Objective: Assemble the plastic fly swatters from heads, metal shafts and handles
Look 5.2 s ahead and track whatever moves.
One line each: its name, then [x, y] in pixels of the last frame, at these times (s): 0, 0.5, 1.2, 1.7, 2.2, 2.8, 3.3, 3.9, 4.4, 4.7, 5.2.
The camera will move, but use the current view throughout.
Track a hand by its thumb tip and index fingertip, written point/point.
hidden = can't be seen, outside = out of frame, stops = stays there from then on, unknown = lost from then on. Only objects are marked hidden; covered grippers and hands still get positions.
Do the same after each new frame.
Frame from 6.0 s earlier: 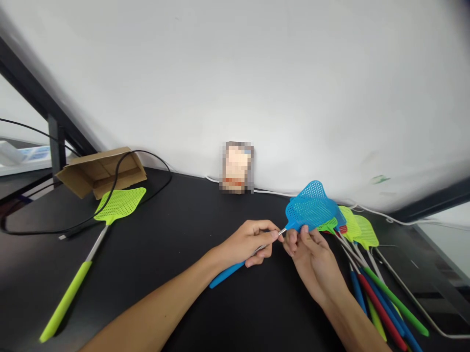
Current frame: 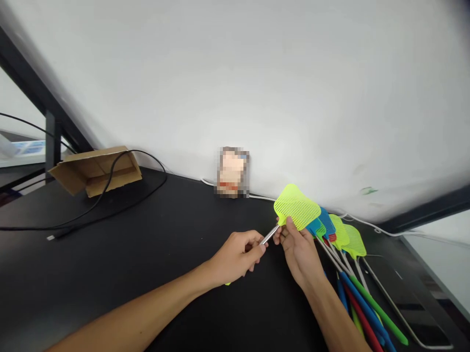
lime green fly swatter head: [296, 206] [279, 216] [280, 218] [261, 232] stops
telescopic metal shaft: [269, 236] [248, 254] [245, 237] [233, 226] [244, 221] [238, 220] [218, 213] [225, 249] [225, 244] [225, 244] [231, 238]
lime green handle grip: [230, 281] [217, 292] [223, 284] [240, 273] [253, 273] [252, 264] [259, 261] [282, 238] [285, 238] [286, 240] [282, 238]
left hand: [268, 245]/[264, 254] [262, 238]/[258, 253] [252, 221]/[255, 234] [237, 210]/[239, 219] [250, 224]/[253, 228] [248, 221]/[247, 226] [215, 189]/[219, 195] [235, 224]/[234, 224] [237, 220]/[222, 230] [238, 227]/[226, 235] [238, 219]/[232, 230]
right hand: [285, 218]/[283, 223] [270, 228]/[267, 240] [276, 224]/[280, 237] [247, 251]/[251, 271] [255, 248]/[244, 259] [249, 250]/[250, 267] [253, 256]/[263, 270] [279, 236]/[288, 246] [279, 231]/[290, 235] [275, 234]/[289, 238] [281, 239]/[286, 245]

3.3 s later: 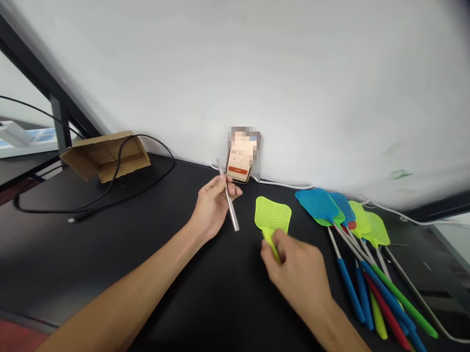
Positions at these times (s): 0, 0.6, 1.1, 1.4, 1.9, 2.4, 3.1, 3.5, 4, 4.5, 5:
telescopic metal shaft: [229, 198] [236, 235] [236, 229] [236, 229] [242, 224] [232, 192] [240, 194] [250, 198] [247, 197] [247, 202] [249, 205]
lime green handle grip: [273, 247] [296, 224] [298, 224] [300, 226] [295, 224] [279, 224] [283, 226] [284, 230] [285, 227] [283, 233] [275, 242]
left hand: [225, 173]/[230, 180] [246, 210]/[245, 210] [249, 206]/[232, 216] [249, 213]/[237, 220] [250, 205]/[244, 216] [223, 181]/[223, 189] [234, 184]/[234, 192] [254, 195]/[254, 200] [248, 188]/[250, 197] [250, 197]/[252, 205] [255, 199]/[255, 210]
right hand: [267, 242]/[277, 257] [292, 222]/[302, 232] [293, 218]/[305, 221] [289, 220]/[304, 225] [295, 226]/[301, 232] [278, 228]/[276, 224] [281, 230]/[279, 222] [278, 231]/[278, 224] [281, 229]/[280, 224] [278, 228]/[279, 234] [273, 229]/[276, 245]

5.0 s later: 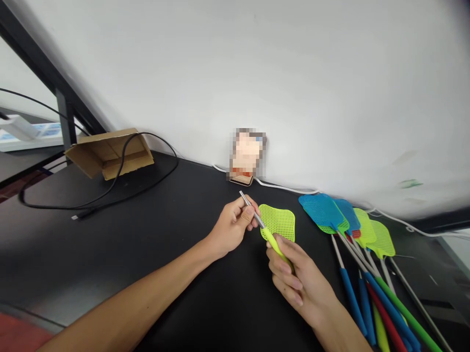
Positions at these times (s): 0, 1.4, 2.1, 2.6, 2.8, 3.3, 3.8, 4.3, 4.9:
lime green fly swatter head: [278, 223] [278, 223] [278, 223] [278, 223] [278, 223] [278, 223] [281, 237] [334, 221] [350, 215]
telescopic metal shaft: [253, 210] [279, 217] [333, 239] [319, 234] [342, 241] [283, 231] [270, 207] [280, 230] [286, 235]
lime green handle grip: [278, 249] [246, 254] hidden hidden hidden [239, 262] [245, 247] [242, 256] [244, 258]
left hand: [259, 204]/[258, 215] [274, 222]/[276, 235] [287, 252]/[283, 268] [285, 245]/[282, 262] [288, 256]/[286, 271] [278, 237]/[274, 254] [267, 211]/[270, 220] [277, 231]/[283, 226] [283, 241]/[287, 231]
right hand: [275, 236]/[278, 253] [283, 226]/[293, 210] [404, 215]/[395, 223] [353, 218]/[351, 221] [411, 220]/[407, 225] [292, 225]/[283, 234] [265, 240]/[294, 214] [337, 211]/[328, 215] [354, 212]/[339, 206]

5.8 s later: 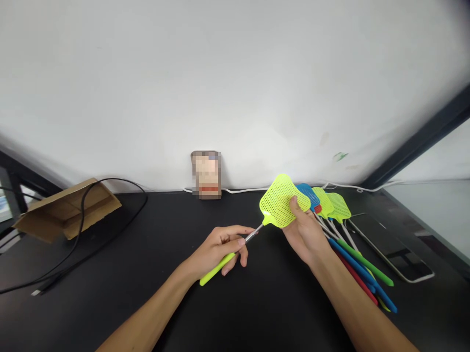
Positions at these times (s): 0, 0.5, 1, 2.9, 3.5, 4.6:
lime green fly swatter head: [283, 201] [283, 202] [278, 204] [261, 215] [260, 212] [228, 198]
telescopic metal shaft: [250, 237] [249, 238] [245, 237] [246, 251] [247, 257] [243, 228]
lime green handle grip: [217, 268] [217, 269] [213, 268] [217, 299] [217, 295] [247, 279]
left hand: [246, 239]/[257, 234] [246, 241]/[257, 236] [245, 238]/[257, 237] [248, 237]/[258, 253] [248, 242]/[261, 259] [244, 231]/[250, 221]
right hand: [292, 196]/[286, 189] [290, 199]/[285, 190] [282, 204]/[280, 203] [259, 220]/[263, 233] [262, 223]/[269, 236] [253, 220]/[254, 229]

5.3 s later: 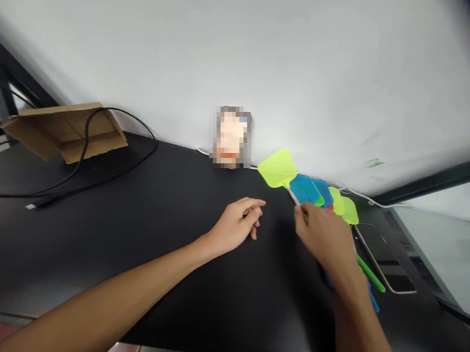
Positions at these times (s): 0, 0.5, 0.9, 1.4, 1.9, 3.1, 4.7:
blue fly swatter head: [305, 189] [305, 189] [305, 189] [299, 187] [282, 192] [185, 181] [122, 184]
blue handle with metal shaft: [317, 238] [317, 238] [317, 238] [290, 236] [255, 259] hidden hidden
lime green fly swatter head: [278, 168] [292, 185] [292, 185] [275, 182] [261, 180] [172, 175] hidden
telescopic metal shaft: [294, 198] [310, 215] [310, 215] [286, 213] [258, 219] [163, 215] [112, 237]
lime green handle grip: [307, 219] [331, 251] [331, 251] [301, 251] [261, 263] hidden [155, 342]
bunch of colorful fly swatters: [339, 225] [339, 225] [342, 240] [316, 235] [283, 239] [170, 234] [150, 218]
left hand: [261, 209]/[267, 206] [265, 217]/[271, 218] [267, 220]/[273, 222] [270, 224]/[277, 221] [264, 225]/[265, 208] [174, 250]/[160, 201] [101, 218]/[114, 231]
right hand: [298, 210]/[302, 221] [325, 211]/[342, 223] [322, 215]/[337, 225] [301, 217]/[309, 222] [272, 225]/[277, 227] [213, 308]/[196, 269] [247, 267]/[222, 254]

